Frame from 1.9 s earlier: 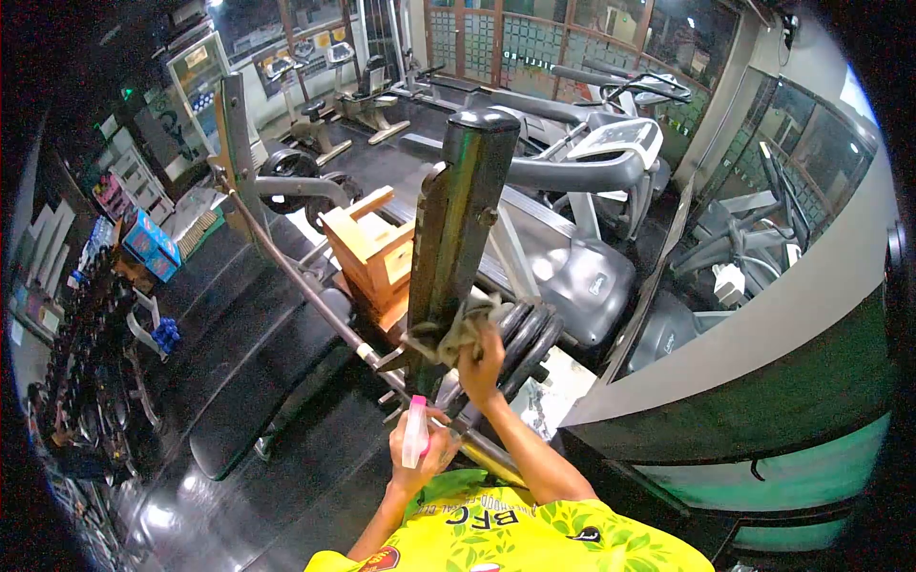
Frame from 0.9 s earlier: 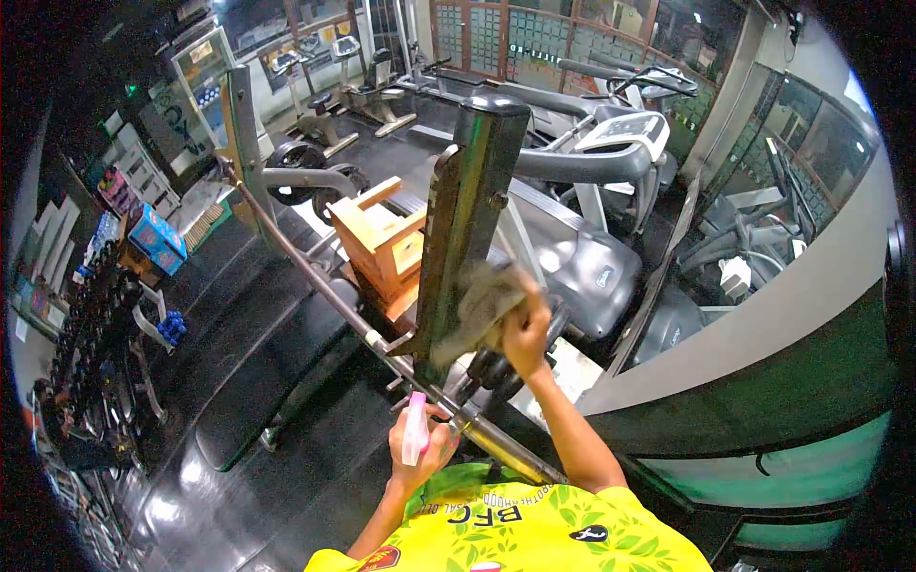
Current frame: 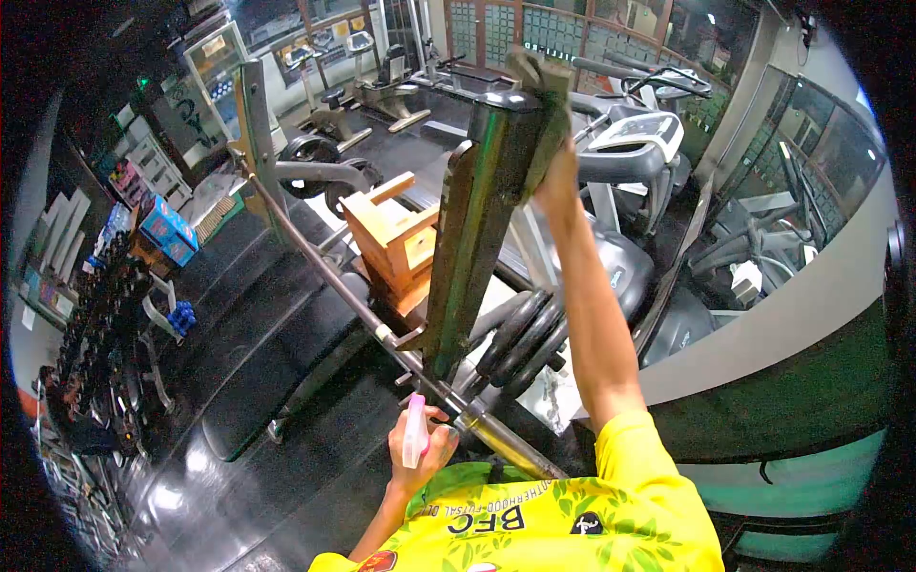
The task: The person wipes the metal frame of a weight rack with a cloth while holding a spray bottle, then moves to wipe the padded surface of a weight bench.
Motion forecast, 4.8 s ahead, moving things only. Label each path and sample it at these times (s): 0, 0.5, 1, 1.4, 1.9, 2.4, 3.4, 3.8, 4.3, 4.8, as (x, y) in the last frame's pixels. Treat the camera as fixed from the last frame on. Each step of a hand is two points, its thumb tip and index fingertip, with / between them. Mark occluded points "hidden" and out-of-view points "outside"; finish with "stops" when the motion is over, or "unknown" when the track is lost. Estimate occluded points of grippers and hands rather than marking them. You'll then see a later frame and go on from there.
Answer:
olive-beige cleaning cloth: (545, 114) (477, 327) (471, 256) (439, 342) (480, 259) (453, 341) (451, 315) (443, 203) (473, 310) (433, 309)
left hand: (445, 427)/(433, 412) (452, 418)/(446, 407) (438, 412)/(432, 404) (435, 414)/(428, 401) (426, 428)/(418, 416) (430, 427)/(424, 411) (436, 418)/(430, 406) (430, 418)/(424, 406) (440, 424)/(433, 412) (437, 425)/(430, 414)
right hand: (551, 120)/(529, 107) (485, 312)/(478, 297) (468, 289)/(472, 259) (446, 364)/(438, 334) (475, 289)/(472, 267) (473, 351)/(469, 326) (473, 331)/(472, 294) (454, 246)/(446, 211) (500, 322)/(510, 292) (447, 331)/(439, 309)

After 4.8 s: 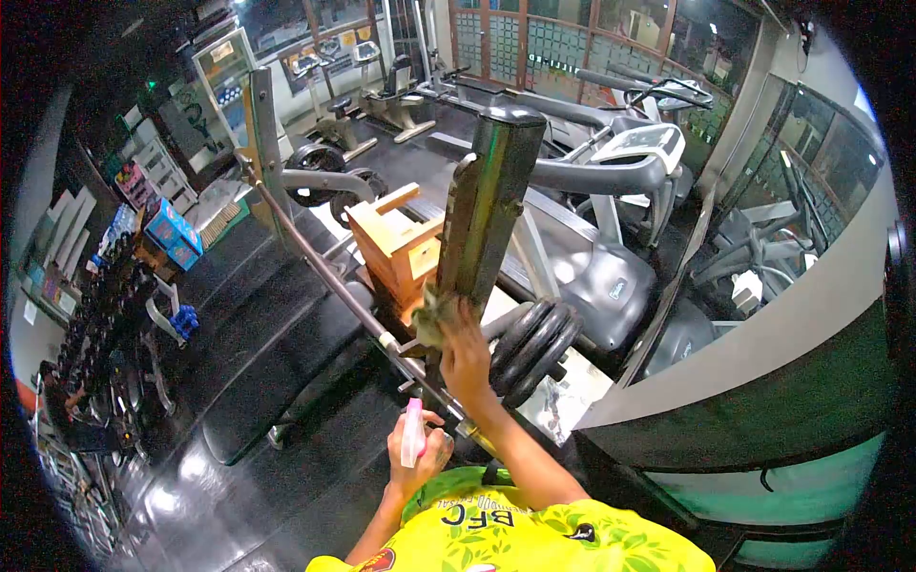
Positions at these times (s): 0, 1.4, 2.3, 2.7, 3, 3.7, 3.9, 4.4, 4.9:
olive-beige cleaning cloth: (437, 317) (505, 173) (495, 293) (462, 265) (445, 369) (457, 343) (469, 346) (508, 243) (446, 122)
left hand: (439, 431)/(432, 420) (458, 432)/(452, 423) (459, 433)/(453, 426) (439, 429)/(433, 419) (440, 427)/(434, 415) (439, 428)/(431, 416) (441, 430)/(434, 419) (438, 434)/(431, 425) (440, 424)/(436, 416)
right hand: (450, 339)/(442, 317) (505, 212)/(513, 178) (503, 307)/(517, 285) (458, 289)/(464, 262) (462, 373)/(459, 354) (468, 361)/(462, 344) (481, 363)/(473, 345) (516, 228)/(513, 208) (476, 147)/(442, 136)

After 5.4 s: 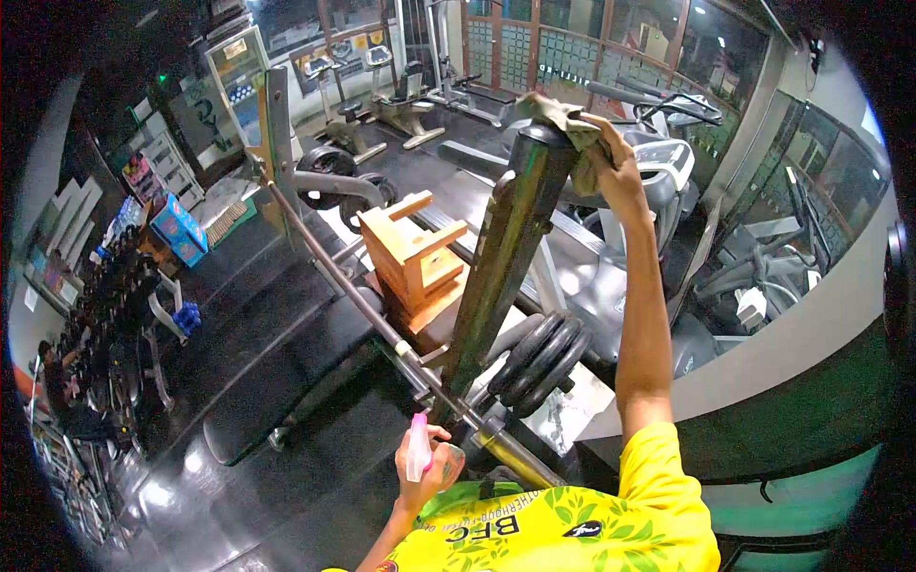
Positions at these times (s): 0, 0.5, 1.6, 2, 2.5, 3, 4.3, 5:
olive-beige cleaning cloth: (570, 132) (512, 306) (540, 282) (493, 298) (528, 313) (468, 371) (455, 360) (435, 356)
spray bottle with pink nozzle: (418, 449) (427, 451) (446, 430) (443, 427) (433, 439) (426, 442) (425, 455) (418, 460)
left hand: (444, 445)/(438, 433) (452, 449)/(449, 437) (470, 426)/(466, 416) (469, 426)/(465, 414) (463, 436)/(455, 424) (453, 438)/(447, 427) (454, 450)/(444, 438) (446, 456)/(437, 442)
right hand: (586, 146)/(577, 118) (521, 317)/(523, 291) (533, 306)/(546, 285) (494, 332)/(486, 309) (533, 324)/(545, 303) (484, 385)/(476, 369) (463, 369)/(471, 350) (441, 369)/(440, 348)

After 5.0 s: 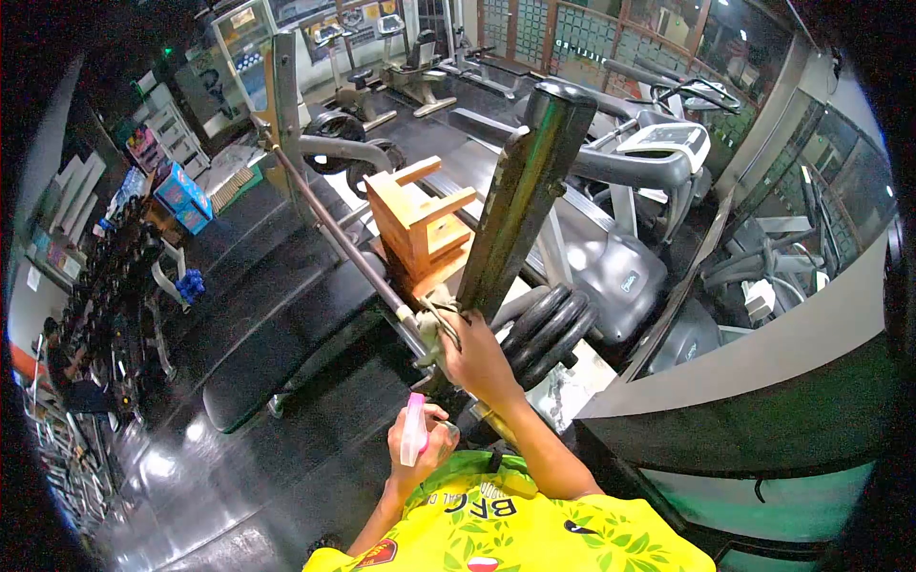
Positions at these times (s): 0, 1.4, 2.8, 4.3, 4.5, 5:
olive-beige cleaning cloth: (437, 322) (450, 341) (434, 364) (463, 314) (459, 344) (464, 324)
spray bottle with pink nozzle: (414, 430) (423, 419) (425, 438) (423, 425) (424, 423) (436, 428)
left hand: (443, 427)/(434, 411) (451, 416)/(445, 404) (454, 433)/(446, 418) (456, 423)/(448, 408) (458, 421)/(449, 407) (466, 426)/(459, 412)
right hand: (442, 335)/(442, 313) (453, 351)/(461, 332) (444, 362)/(434, 339) (465, 324)/(479, 299) (465, 358)/(477, 335) (472, 322)/(483, 303)

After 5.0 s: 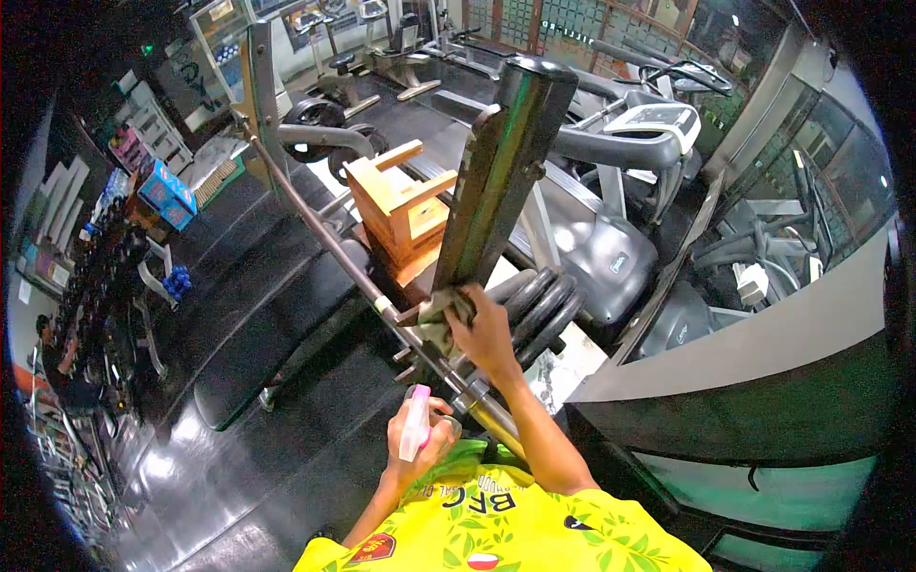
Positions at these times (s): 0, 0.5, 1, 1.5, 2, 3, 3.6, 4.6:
olive-beige cleaning cloth: (442, 316) (496, 137) (436, 310) (496, 260) (490, 136) (430, 124) (403, 308) (558, 61)
spray bottle with pink nozzle: (415, 425) (416, 423) (418, 418) (414, 419) (407, 413) (400, 413) (375, 408) (397, 394)
left hand: (446, 422)/(438, 408) (447, 416)/(440, 404) (451, 417)/(442, 401) (447, 416)/(437, 399) (439, 411)/(431, 396) (435, 413)/(430, 400) (407, 406)/(397, 389) (429, 395)/(423, 379)
right hand: (450, 314)/(462, 294) (493, 190)/(511, 137) (449, 339)/(442, 306) (525, 272)/(524, 230) (489, 185)/(495, 131) (466, 138)/(449, 108) (426, 330)/(417, 306) (564, 44)/(547, 36)

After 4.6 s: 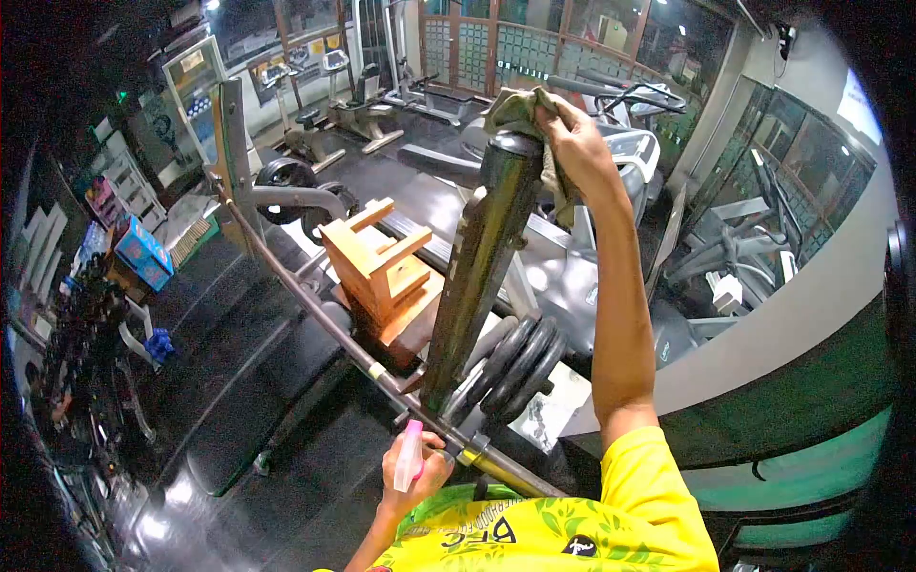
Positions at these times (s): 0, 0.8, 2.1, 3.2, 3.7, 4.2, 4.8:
olive-beige cleaning cloth: (532, 126) (483, 356) (317, 396) (271, 425) (239, 467) (237, 520) (231, 523)
spray bottle with pink nozzle: (408, 458) (399, 455) (262, 390) (228, 383) (198, 423) (174, 474) (172, 491)
left hand: (439, 455)/(430, 440) (426, 454)/(420, 439) (271, 394)/(267, 385) (232, 383)/(230, 387) (203, 425)/(203, 427) (179, 476)/(179, 478) (178, 491)/(175, 495)
right hand: (538, 110)/(521, 101) (492, 336)/(484, 328) (323, 386)/(326, 381) (275, 421)/(284, 418) (243, 465)/(250, 461) (240, 521)/(249, 517) (235, 526)/(240, 521)

